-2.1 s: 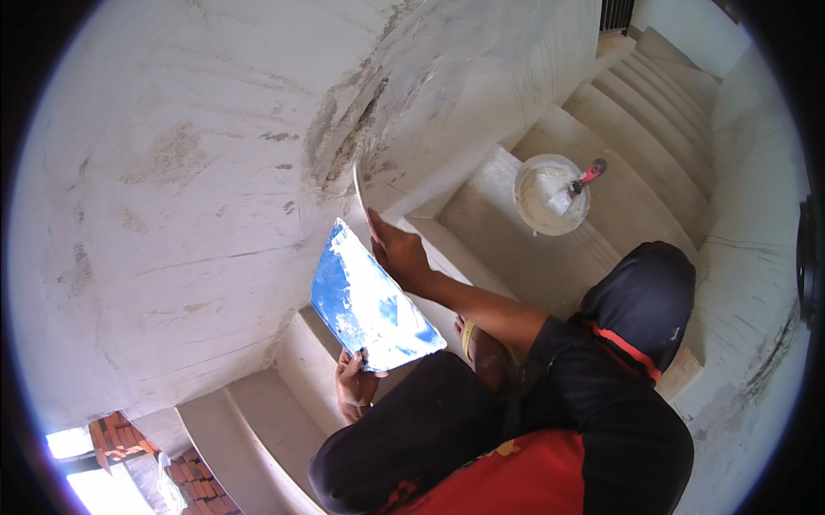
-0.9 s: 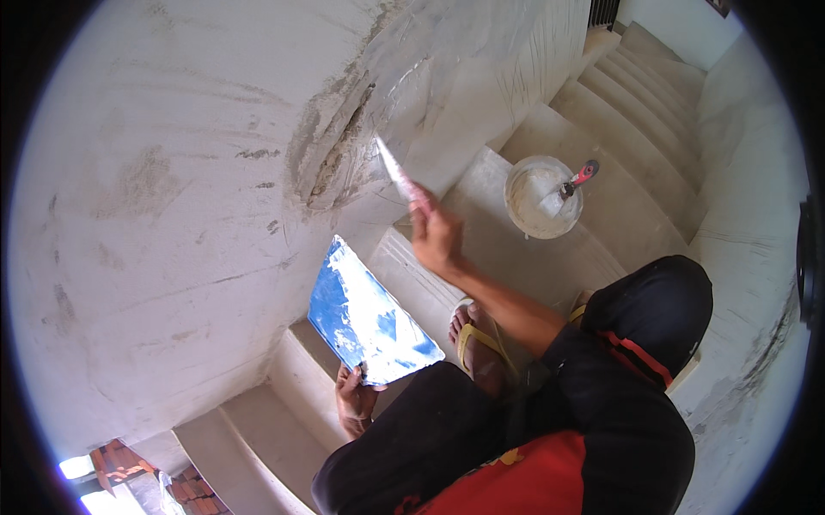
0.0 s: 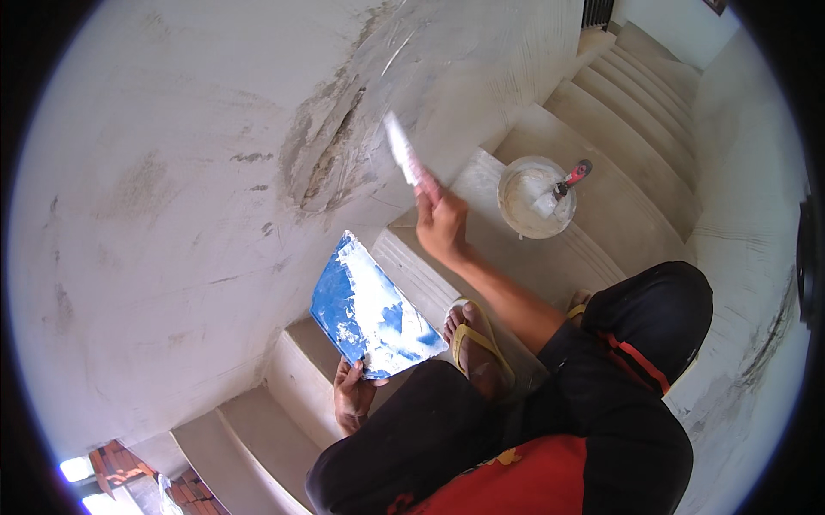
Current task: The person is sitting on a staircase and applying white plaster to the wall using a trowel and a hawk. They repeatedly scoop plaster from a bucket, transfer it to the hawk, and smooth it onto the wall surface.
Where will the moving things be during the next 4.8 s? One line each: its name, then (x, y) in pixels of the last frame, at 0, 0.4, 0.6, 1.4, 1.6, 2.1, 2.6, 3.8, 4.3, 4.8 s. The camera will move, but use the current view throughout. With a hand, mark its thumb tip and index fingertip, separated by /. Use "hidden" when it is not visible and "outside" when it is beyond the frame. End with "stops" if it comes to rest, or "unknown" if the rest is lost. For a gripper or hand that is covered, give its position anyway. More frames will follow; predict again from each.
blue plastic scraper board: (369, 313) (364, 320) (366, 323) (361, 311) (374, 307) (379, 302) (374, 313) (384, 311) (388, 322) (388, 329)
red plastic scraper: (409, 157) (408, 86) (372, 101) (390, 161) (412, 193) (400, 283) (418, 317) (444, 319) (416, 298) (451, 342)
left hand: (356, 362)/(361, 345) (356, 368)/(360, 351) (356, 369)/(360, 351) (358, 361)/(360, 343) (359, 356)/(360, 333) (367, 348)/(369, 325) (370, 354)/(369, 331) (366, 353)/(376, 336) stops
right hand: (419, 191)/(416, 169) (391, 113)/(415, 83) (360, 143)/(384, 101) (404, 189)/(400, 169) (429, 208)/(427, 196) (421, 298)/(420, 271) (435, 330)/(428, 309) (488, 340)/(473, 330) (448, 297)/(434, 288) (458, 341)/(464, 322)

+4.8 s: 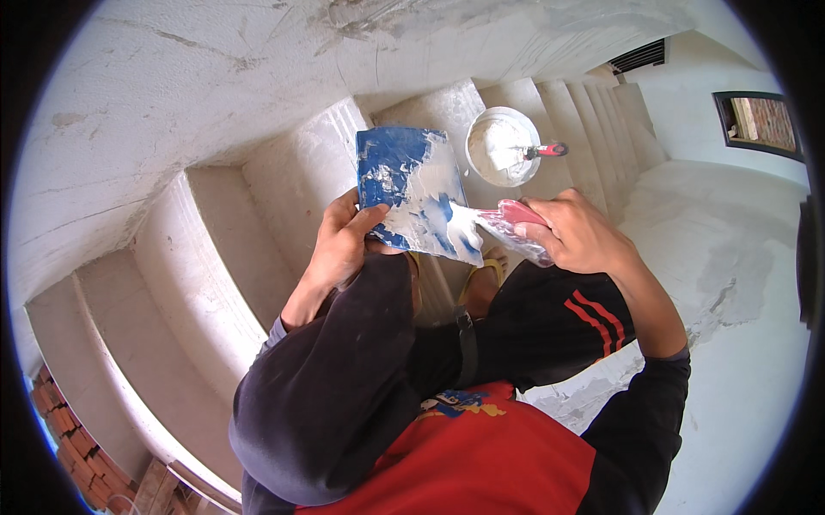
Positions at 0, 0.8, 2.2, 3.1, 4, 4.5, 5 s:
blue plastic scraper board: (415, 191) (410, 182) (387, 192) stops
red plastic scraper: (505, 227) (554, 213) (543, 29) (563, 8) (612, 15) outside outside
left hand: (383, 206)/(392, 196) (381, 211)/(384, 198) (355, 223)/(360, 209) stops
right hand: (525, 227)/(524, 211) (592, 183)/(572, 179) (539, 40)/(544, 36) (563, 16)/(559, 12) (611, 22)/(608, 22) (576, 4)/(577, 2) (527, 17)/(532, 4)

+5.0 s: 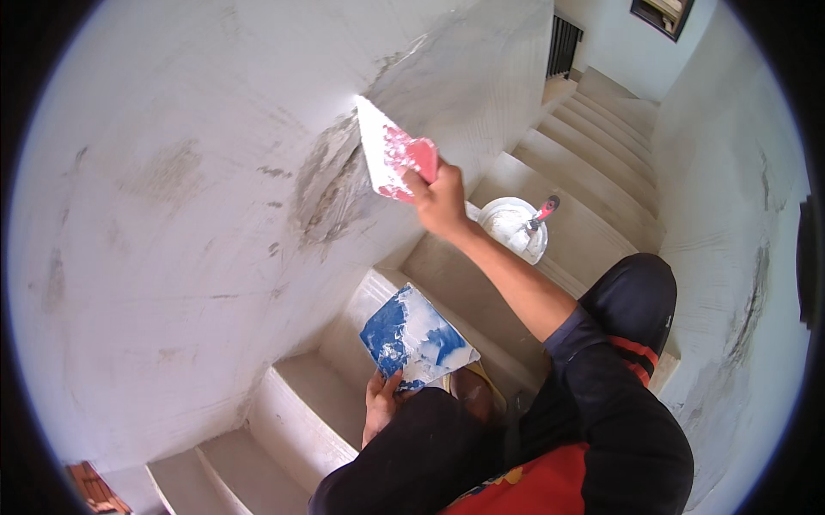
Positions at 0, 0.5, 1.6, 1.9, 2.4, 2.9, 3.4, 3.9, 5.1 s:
red plastic scraper: (393, 153) (407, 99) (420, 84) (358, 149) (360, 158) (295, 220) (358, 141) (335, 216) (297, 265)
right hand: (408, 169)/(405, 153) (404, 113)/(410, 97) (430, 104)/(429, 83) (369, 178)/(362, 150) (364, 184)/(372, 140) (290, 253)/(299, 209) (364, 167)/(366, 140) (340, 252)/(338, 219) (315, 285)/(306, 262)

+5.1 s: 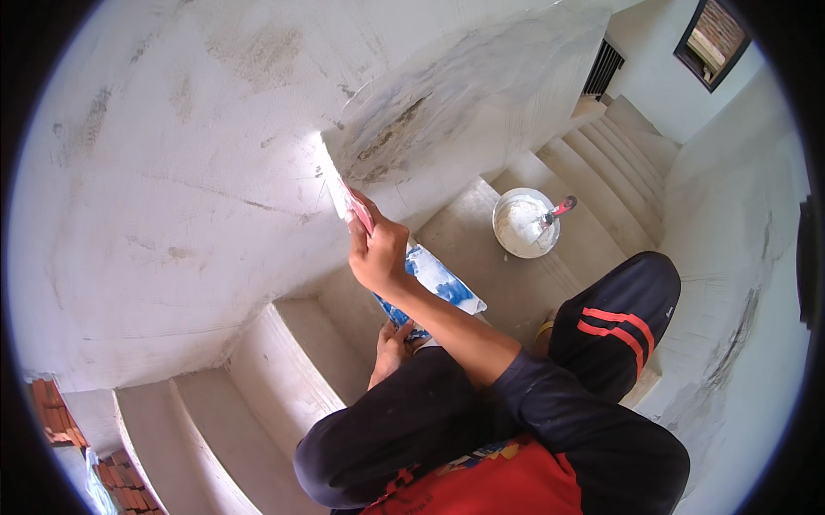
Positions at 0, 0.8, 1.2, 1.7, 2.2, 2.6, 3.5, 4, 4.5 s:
red plastic scraper: (343, 188) (411, 89) (466, 68) (532, 46) (454, 55) (541, 55) (430, 108) (366, 110) (481, 67)
right hand: (356, 212)/(353, 187) (412, 116)/(421, 91) (486, 70)/(489, 64) (550, 56)/(553, 49) (436, 87)/(453, 64) (543, 67)/(540, 70) (442, 133)/(442, 105) (355, 147)/(376, 107) (477, 79)/(479, 71)

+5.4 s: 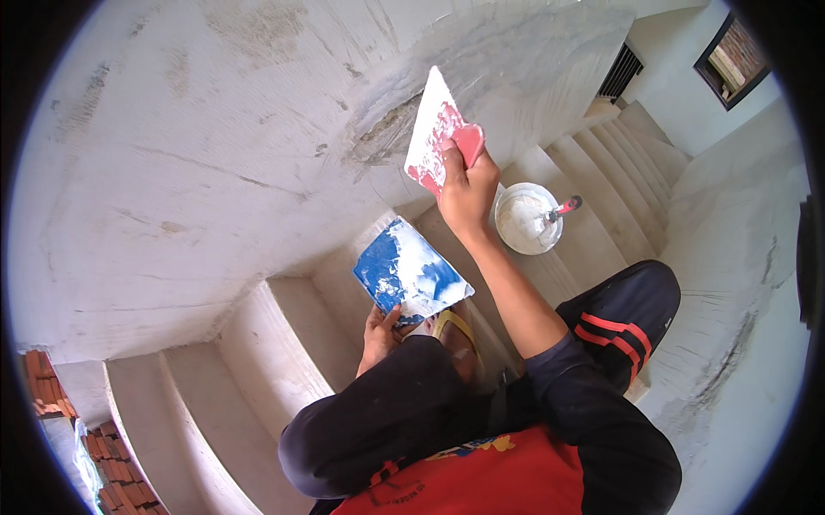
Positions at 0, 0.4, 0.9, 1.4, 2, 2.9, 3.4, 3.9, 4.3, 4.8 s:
blue plastic scraper board: (409, 273) (412, 268) (411, 272) (418, 267) (409, 272) (409, 267) (410, 262) (406, 257) (405, 264) (412, 261)
red plastic scraper: (438, 133) (343, 126) (421, 110) (319, 151) (427, 67) (424, 171) (452, 256) (496, 264) (481, 269) (559, 250)
right hand: (443, 147)/(441, 133) (331, 161)/(356, 118) (409, 128)/(424, 105) (306, 193)/(333, 145) (425, 95)/(429, 67) (444, 166)/(441, 157) (480, 269)/(470, 254) (515, 274)/(510, 261) (502, 284)/(496, 272) (574, 262)/(575, 253)

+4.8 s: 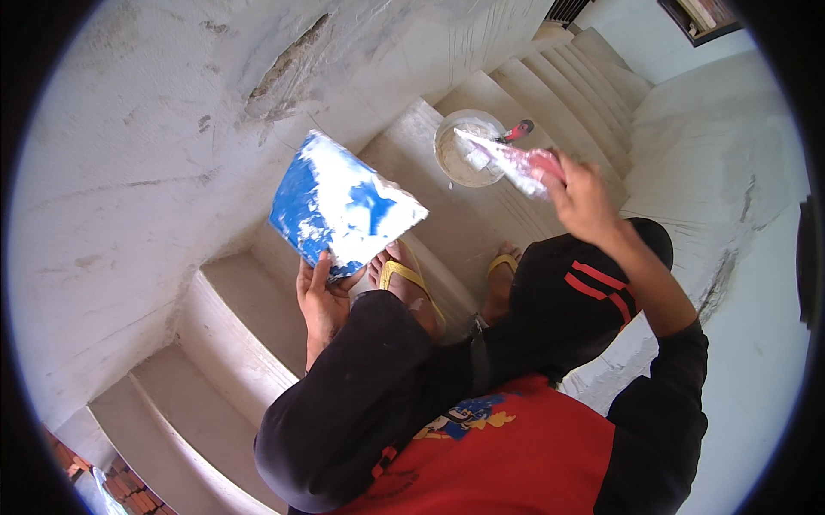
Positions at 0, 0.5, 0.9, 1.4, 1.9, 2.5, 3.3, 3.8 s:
blue plastic scraper board: (339, 206) (386, 204) (381, 199) (374, 195) (367, 200) (371, 205) (351, 204) (308, 241)
red plastic scraper: (516, 164) (437, 160) (495, 177) (473, 225) (498, 198) (467, 238) (458, 102) (365, 78)
left hand: (325, 255)/(326, 238) (353, 251)/(359, 230) (356, 252)/(360, 231) (354, 252)/(355, 230) (350, 251)/(350, 231) (352, 249)/(354, 230) (338, 257)/(339, 240) (306, 294)/(302, 274)
right hand: (537, 176)/(537, 166) (480, 173)/(441, 165) (518, 180)/(507, 168) (494, 190)/(479, 184) (523, 178)/(517, 168) (494, 230)/(484, 215) (477, 99)/(472, 97) (354, 103)/(372, 79)

